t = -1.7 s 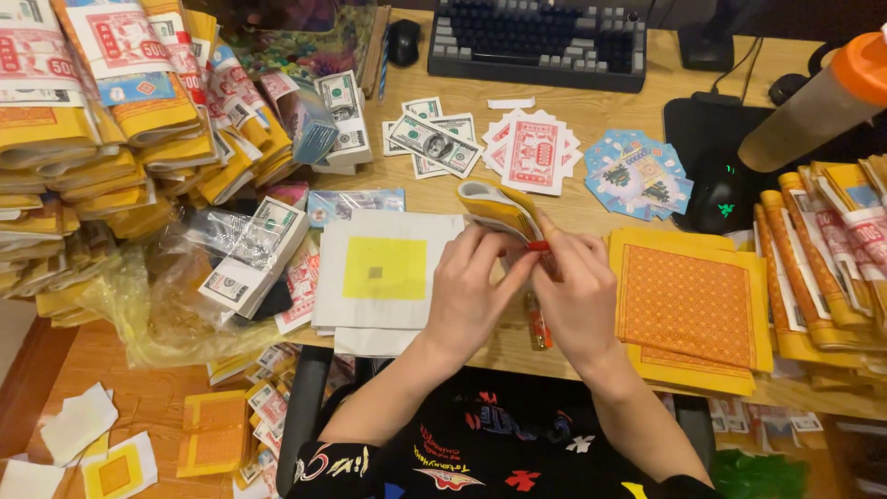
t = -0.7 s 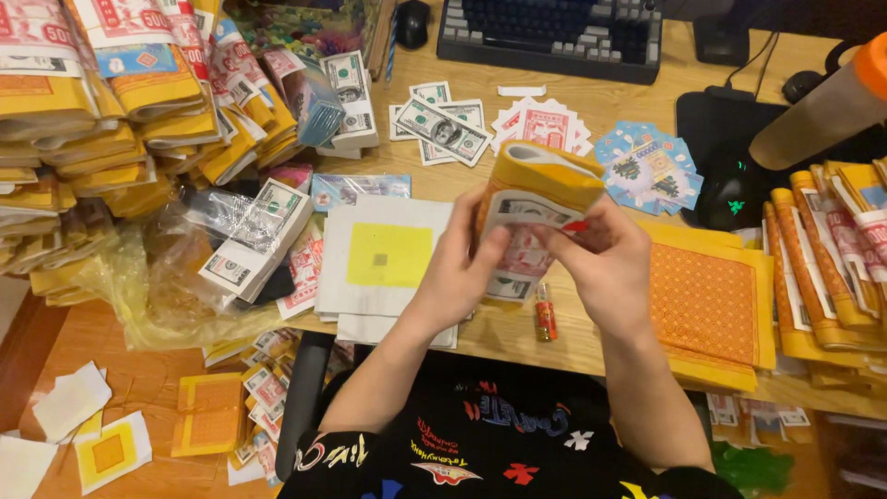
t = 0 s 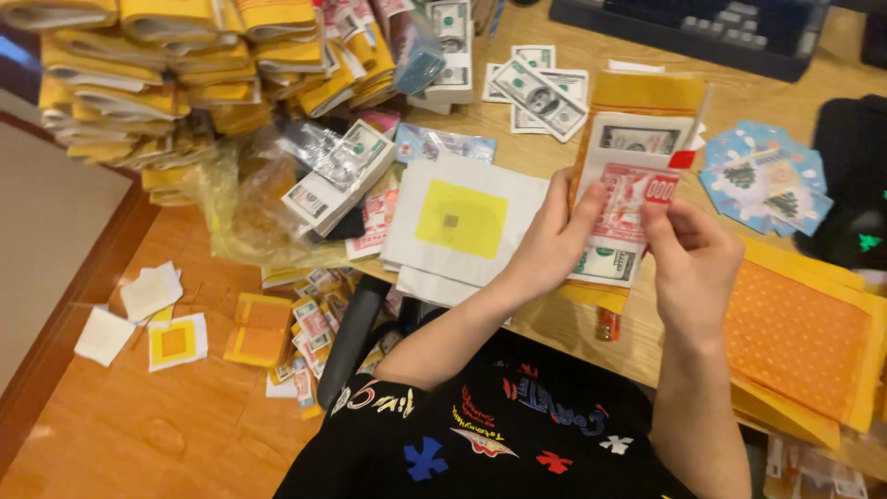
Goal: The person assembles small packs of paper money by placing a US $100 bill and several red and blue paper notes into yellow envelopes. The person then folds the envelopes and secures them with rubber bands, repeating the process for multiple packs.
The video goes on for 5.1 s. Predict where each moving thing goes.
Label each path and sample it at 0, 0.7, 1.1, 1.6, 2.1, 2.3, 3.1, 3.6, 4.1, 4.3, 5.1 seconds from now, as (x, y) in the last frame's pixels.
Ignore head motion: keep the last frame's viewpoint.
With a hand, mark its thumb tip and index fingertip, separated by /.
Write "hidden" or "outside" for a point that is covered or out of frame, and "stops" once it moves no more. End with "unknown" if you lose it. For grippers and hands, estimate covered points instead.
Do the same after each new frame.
yellow paper pack with banknotes and red band: (631, 191) (539, 210) (287, 276) (271, 331) (297, 320) (297, 320) hidden hidden hidden hidden hidden
white paper sheet with yellow square: (463, 222) (463, 222) (463, 222) (463, 222) (463, 222) (463, 222) (480, 219) (446, 177) (497, 198) (521, 207) (645, 258)
yellow paper sheet with orange pattern: (797, 333) (797, 333) (797, 333) (797, 333) (797, 333) (797, 333) (797, 333) (775, 320) (651, 296) (643, 280) (727, 246)
left hand: (598, 185)/(595, 173) (505, 182)/(516, 168) (254, 296)/(257, 272) (242, 334)/(241, 334) (313, 261)/(318, 249) (444, 245)/(458, 235) (468, 241)/(499, 215) (434, 165)/(435, 164) (582, 226)/(609, 225) (569, 233)/(612, 226) (619, 303)/(656, 272)
right hand: (643, 205)/(642, 207) (554, 281)/(553, 258) (513, 321)/(491, 288) (569, 301)/(552, 288) (674, 298)/(663, 280) (733, 315)/(730, 292) (768, 400)/(773, 346) (775, 366)/(777, 335) (739, 286)/(736, 278) (720, 275)/(723, 260) (781, 317)/(726, 256)

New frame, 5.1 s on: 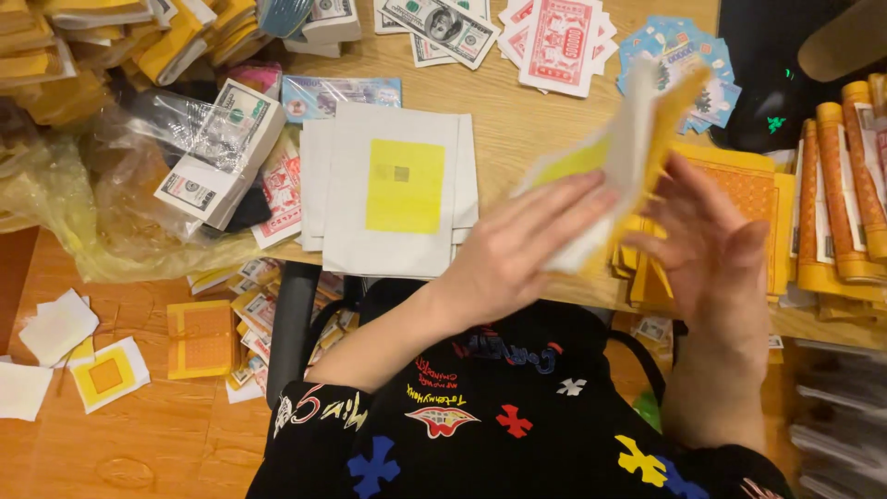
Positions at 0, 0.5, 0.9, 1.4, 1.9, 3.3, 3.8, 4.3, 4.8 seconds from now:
white paper sheet with yellow square: (582, 177) (608, 201) (587, 292) (620, 315) hidden hidden hidden hidden hidden
yellow paper sheet with orange pattern: (657, 150) (664, 113) (624, 249) (601, 281) (611, 196) (710, 184) (699, 182) (687, 172) (683, 157)
US $100 paper bills: (441, 24) (441, 24) (441, 24) (441, 24) (441, 24) (459, 36) (457, 39) (461, 10) (468, 17)
left hand: (562, 233)/(595, 191) (520, 188)/(476, 136) (485, 237)/(530, 226) (585, 261)/(587, 238) (580, 189)/(578, 150) (430, 44)/(455, 2) (434, 44)/(446, 2) (434, 48)/(447, 12) (448, 42)/outside
right hand: (730, 214)/(663, 158) (675, 192)/(687, 154) (719, 243)/(673, 221) (697, 218)/(623, 210) (613, 193)/(610, 179) (713, 177)/(701, 151) (700, 177)/(690, 154) (688, 167)/(671, 148) (681, 156)/(659, 138)

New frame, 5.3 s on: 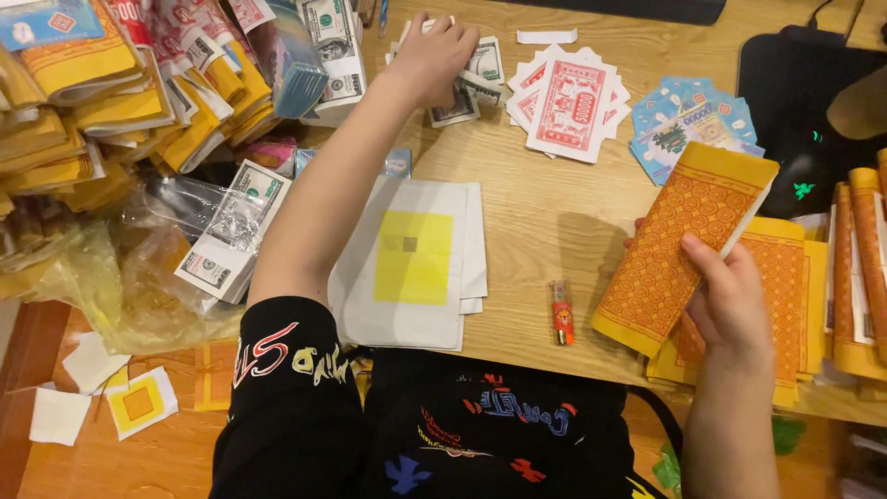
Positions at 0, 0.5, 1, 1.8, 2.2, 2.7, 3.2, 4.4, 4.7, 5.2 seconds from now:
white paper sheet with yellow square: hidden hidden hidden (570, 286) (570, 286) (570, 286) (646, 335) hidden hidden hidden
yellow paper sheet with orange pattern: (685, 247) (683, 257) (647, 264) (536, 350) (536, 350) (536, 350) (604, 271) (620, 277) (625, 273) (638, 279)
US $100 paper bills: (464, 76) (479, 59) (518, 162) (510, 206) (503, 215) (628, 235) (638, 234) (608, 251) (615, 250) (634, 252)
left hand: (445, 99)/(469, 42) (485, 52)/(476, 19) (487, 145)/(491, 131) (531, 225)/(533, 153) (510, 200)/(526, 175) (499, 247)/(493, 217) (587, 261)/(605, 243) (593, 246)/(570, 208) (593, 247)/(571, 200) (600, 222)/(607, 200)
right hand: (683, 241)/(667, 212) (680, 241)/(662, 211) (648, 222)/(663, 184) (560, 237)/(544, 213) (576, 251)/(585, 203) (630, 223)/(621, 208) (642, 221)/(634, 215) (609, 197)/(634, 194) (607, 197)/(628, 193) (649, 184)/(678, 176)

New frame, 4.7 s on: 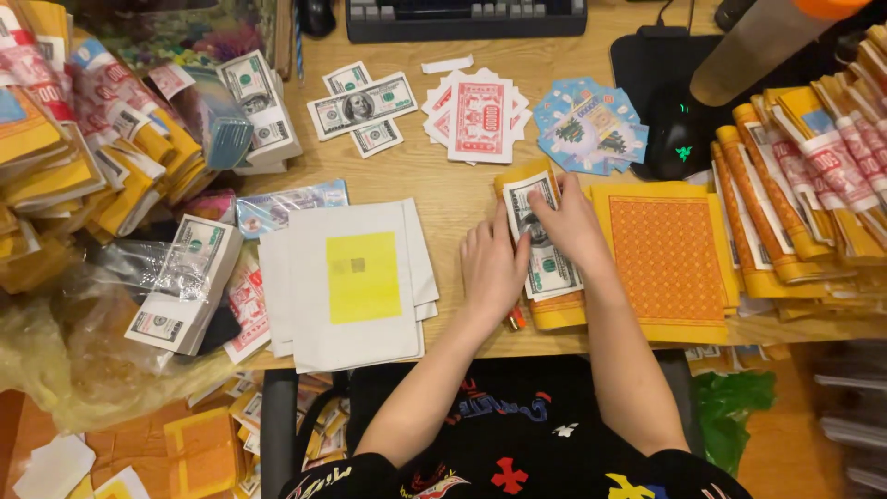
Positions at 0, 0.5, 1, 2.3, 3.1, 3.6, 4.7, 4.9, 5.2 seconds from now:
yellow paper sheet with orange pattern: (543, 247) (536, 239) (483, 238) (449, 177) (408, 171) (377, 203) (396, 181) (386, 173) (396, 180)
US $100 paper bills: (542, 236) (549, 226) (494, 241) (453, 220) (435, 225) (407, 240) (421, 184) (399, 179) (402, 185)
red and white paper note: (481, 119) (481, 119) (481, 119) (481, 119) (481, 119) (477, 113) (475, 221) (456, 202) (454, 214)
left hand: (527, 239)/(498, 202) (519, 211)/(523, 193) (483, 232)/(482, 208) (441, 211)/(445, 198) (433, 215)/(431, 200) (397, 230)/(400, 215) (421, 193)/(413, 180) (408, 203)/(395, 184) (412, 207)/(402, 189)
right hand: (528, 194)/(547, 187) (548, 170)/(570, 160) (543, 157)/(540, 120) (596, 114)/(615, 107) (465, 195)/(453, 197) (439, 137)/(470, 101) (473, 210)/(460, 176) (478, 186)/(484, 136) (478, 191)/(481, 176)

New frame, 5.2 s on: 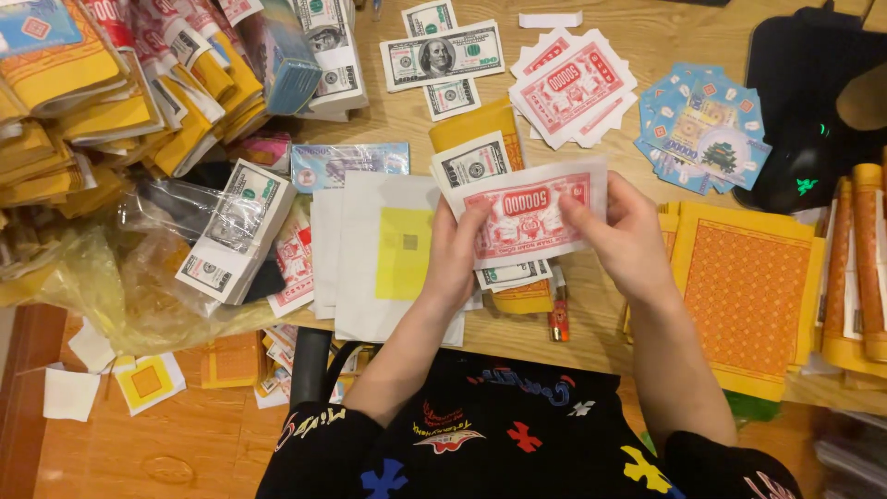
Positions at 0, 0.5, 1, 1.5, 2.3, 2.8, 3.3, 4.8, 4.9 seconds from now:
yellow paper sheet with orange pattern: (495, 208) (501, 212) (504, 221) (511, 232) (503, 234) (532, 234) (591, 235) (656, 236) (665, 220)
US $100 paper bills: (478, 172) (493, 221) (499, 221) (507, 229) (484, 221) (522, 249) (584, 262) (645, 264) (651, 251)
red and white paper note: (529, 215) (597, 213) (599, 194) (604, 220) (521, 241) (545, 237) (613, 223) (693, 224) (698, 216)
yellow rubber bands: hidden hidden hidden hidden hidden hidden hidden (183, 233) (348, 226)
left hand: (486, 202)/(477, 175) (484, 209)/(499, 188) (489, 202)/(482, 178) (500, 207)/(502, 191) (507, 229)/(487, 196) (493, 256)/(476, 209) (151, 261)/(162, 250) (195, 228)/(198, 212) (350, 226)/(357, 214)
right hand: (565, 200)/(572, 182) (619, 200)/(623, 193) (550, 221)/(555, 193) (564, 241)/(584, 205) (532, 291)/(533, 216) (531, 247)/(541, 223) (597, 232)/(607, 225) (672, 226)/(689, 211) (673, 221)/(689, 207)

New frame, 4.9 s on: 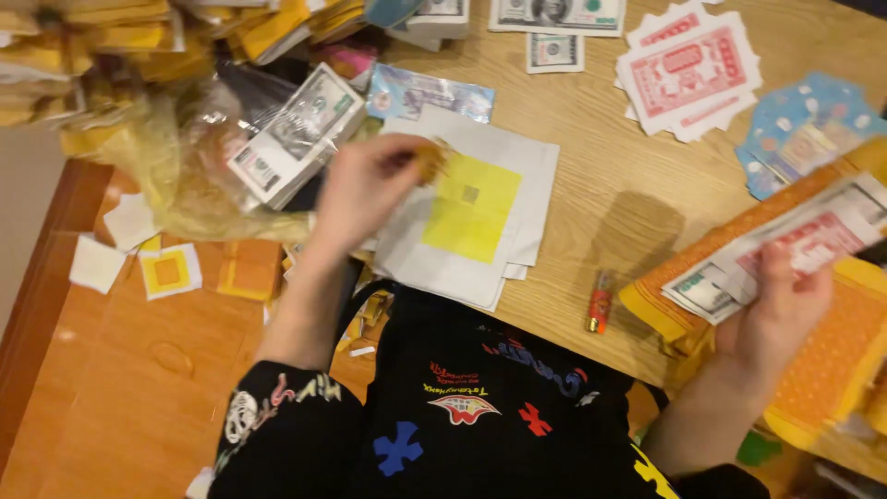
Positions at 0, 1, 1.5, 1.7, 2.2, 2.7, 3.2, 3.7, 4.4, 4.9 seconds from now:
yellow paper sheet with orange pattern: (762, 243) (617, 218) (588, 235) (599, 258) (612, 272) (618, 240) (699, 207) (657, 151) (680, 167) (652, 170)
US $100 paper bills: (735, 272) (613, 192) (581, 207) (590, 239) (597, 254) (599, 227) (646, 217) (647, 198) (649, 169) (626, 160)
red and white paper note: (801, 247) (635, 210) (606, 229) (614, 257) (625, 272) (631, 242) (672, 240) (675, 220) (680, 190) (662, 171)
yellow rubber bands: (430, 162) (726, 253) (639, 218) (657, 228) (703, 252) hidden hidden hidden hidden hidden
left hand: (430, 163)/(440, 151) (622, 199)/(625, 176) (590, 208)/(595, 202) (611, 233)/(611, 229) (633, 251)/(632, 246) (614, 217)/(616, 213) (633, 244)/(616, 216) (677, 229)/(664, 237) (679, 149)/(665, 135) (632, 152)/(627, 133)
right hand: (774, 245)/(795, 235) (651, 223)/(655, 189) (626, 236)/(632, 227) (630, 250)/(635, 235) (666, 247)/(658, 248) (680, 255)/(690, 210) (676, 234)/(704, 224) (673, 200)/(688, 197) (687, 172)/(693, 170) (664, 182)/(665, 167)

